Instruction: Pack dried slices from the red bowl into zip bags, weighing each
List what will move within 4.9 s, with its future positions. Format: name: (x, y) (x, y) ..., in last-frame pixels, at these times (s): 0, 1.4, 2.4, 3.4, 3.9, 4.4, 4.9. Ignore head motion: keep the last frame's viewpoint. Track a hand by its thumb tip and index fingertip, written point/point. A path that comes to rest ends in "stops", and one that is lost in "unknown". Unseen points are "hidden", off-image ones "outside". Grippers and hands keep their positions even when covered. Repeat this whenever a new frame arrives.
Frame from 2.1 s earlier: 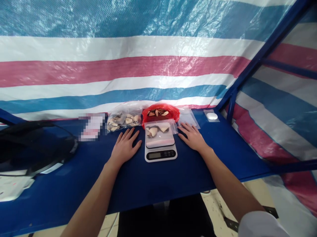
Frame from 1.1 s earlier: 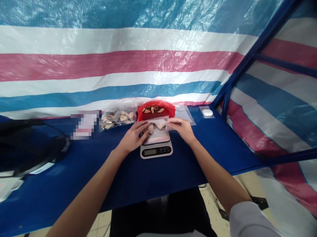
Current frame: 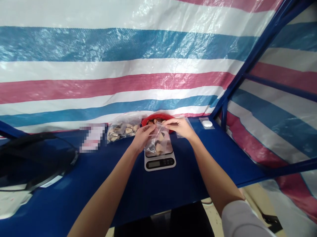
left hand: (158, 126)/(158, 128) (150, 126)/(150, 129) (150, 130)/(149, 131) (154, 132)/(152, 133) (155, 132)/(154, 134) (155, 133)/(154, 134) (157, 131)/(156, 131)
right hand: (165, 127)/(163, 125) (163, 125)/(162, 126) (162, 127)/(162, 129) (159, 129)/(160, 131) (160, 130)/(159, 132) (160, 130)/(161, 134) (162, 129)/(162, 131)

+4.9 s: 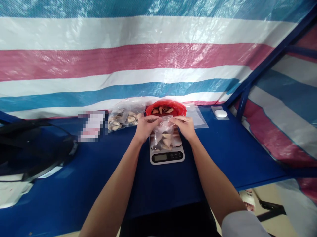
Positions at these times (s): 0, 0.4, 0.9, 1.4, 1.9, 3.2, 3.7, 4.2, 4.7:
clear zip bag full of dried slices: (165, 134) (164, 134) (164, 135) (164, 135) (164, 135) (153, 127) (135, 109) (134, 111) (131, 113)
left hand: (163, 120)/(162, 120) (164, 121)/(162, 122) (162, 121)/(160, 121) (161, 121)/(160, 122) (162, 121)/(160, 122) (142, 112)/(144, 116) (121, 114)/(123, 110) (123, 116)/(125, 110) (122, 115)/(125, 110)
right hand: (170, 118)/(170, 121) (169, 118)/(169, 123) (167, 120)/(167, 123) (166, 120)/(166, 123) (166, 120)/(166, 123) (156, 120)/(154, 118) (140, 101)/(137, 101) (140, 103)/(138, 98) (128, 117)/(129, 112)

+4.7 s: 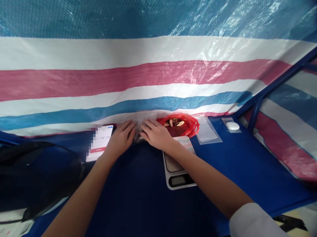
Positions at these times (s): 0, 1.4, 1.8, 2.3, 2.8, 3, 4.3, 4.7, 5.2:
clear empty zip bag: (208, 130) (208, 130) (208, 130) (208, 130) (208, 130) (208, 131) (209, 133) (224, 122) (210, 130)
left hand: (134, 130)/(136, 123) (155, 157)/(152, 144) (156, 157)/(153, 144) (155, 155)/(152, 144) (156, 155)/(153, 143) (156, 154)/(154, 143) (181, 145)/(179, 139) (157, 149)/(156, 142) (156, 153)/(153, 144)
right hand: (141, 133)/(140, 126) (201, 149)/(197, 140) (201, 150)/(197, 141) (205, 145)/(200, 139) (199, 138)/(197, 132) (202, 136)/(199, 133) (218, 134)/(212, 130) (237, 120)/(231, 116) (205, 137)/(201, 136)

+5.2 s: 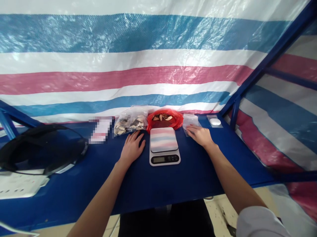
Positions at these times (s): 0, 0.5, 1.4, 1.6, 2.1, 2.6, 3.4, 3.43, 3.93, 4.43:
clear empty zip bag: (191, 124) (190, 124) (188, 125) (188, 125) (187, 124) (168, 132) (153, 134) (152, 134) stops
left hand: (144, 140)/(144, 134) (144, 141)/(145, 134) (144, 141)/(144, 134) (144, 140)/(144, 134) (147, 135)/(148, 130) (161, 127)/(163, 129) (152, 123)/(153, 120) (152, 123)/(153, 120) (152, 119)/(152, 124) (154, 120)/(153, 126)
right hand: (187, 130)/(185, 130) (187, 131)/(185, 126) (185, 128)/(184, 127) (189, 125)/(188, 123) (189, 125)/(187, 123) (173, 130)/(172, 127) (159, 119)/(158, 116) (158, 120)/(157, 118) (158, 120)/(157, 122) (156, 121)/(156, 123)

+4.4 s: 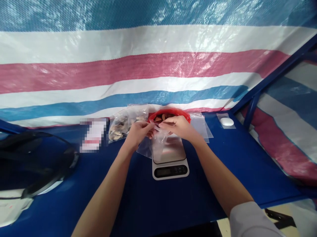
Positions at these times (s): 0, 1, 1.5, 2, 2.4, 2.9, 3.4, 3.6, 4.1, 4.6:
clear empty zip bag: (154, 140) (162, 138) (162, 136) (161, 136) (162, 136) (155, 131) (151, 128) stops
left hand: (157, 124)/(156, 131) (170, 135)/(164, 118) (170, 135)/(163, 118) (170, 136)/(162, 118) (173, 139)/(163, 117) (162, 128)/(156, 118) (159, 126)/(154, 119) stops
right hand: (159, 126)/(159, 127) (166, 127)/(166, 128) (167, 126)/(167, 127) unknown

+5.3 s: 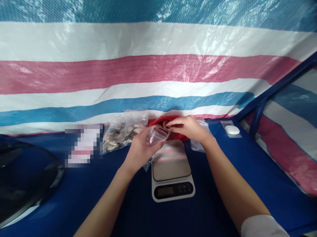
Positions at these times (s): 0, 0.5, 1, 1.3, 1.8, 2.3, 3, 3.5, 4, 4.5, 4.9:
dried slice: hidden hidden hidden hidden hidden (173, 128) (164, 133) hidden hidden hidden hidden
left hand: (164, 140)/(161, 127) (169, 147)/(167, 132) (165, 143)/(162, 128) (163, 140)/(160, 128) (163, 140)/(160, 128) (164, 141)/(161, 130) (169, 146)/(167, 131) (170, 147)/(168, 134) (164, 142)/(160, 130) stops
right hand: (169, 129)/(165, 127) (163, 140)/(159, 148) (175, 127)/(170, 125) (178, 127)/(173, 124) (171, 125)/(170, 125) (174, 128)/(172, 127) (168, 135)/(164, 134) (163, 140)/(157, 143) (175, 128)/(170, 126) (168, 131)/(165, 127) (168, 131)/(166, 128)

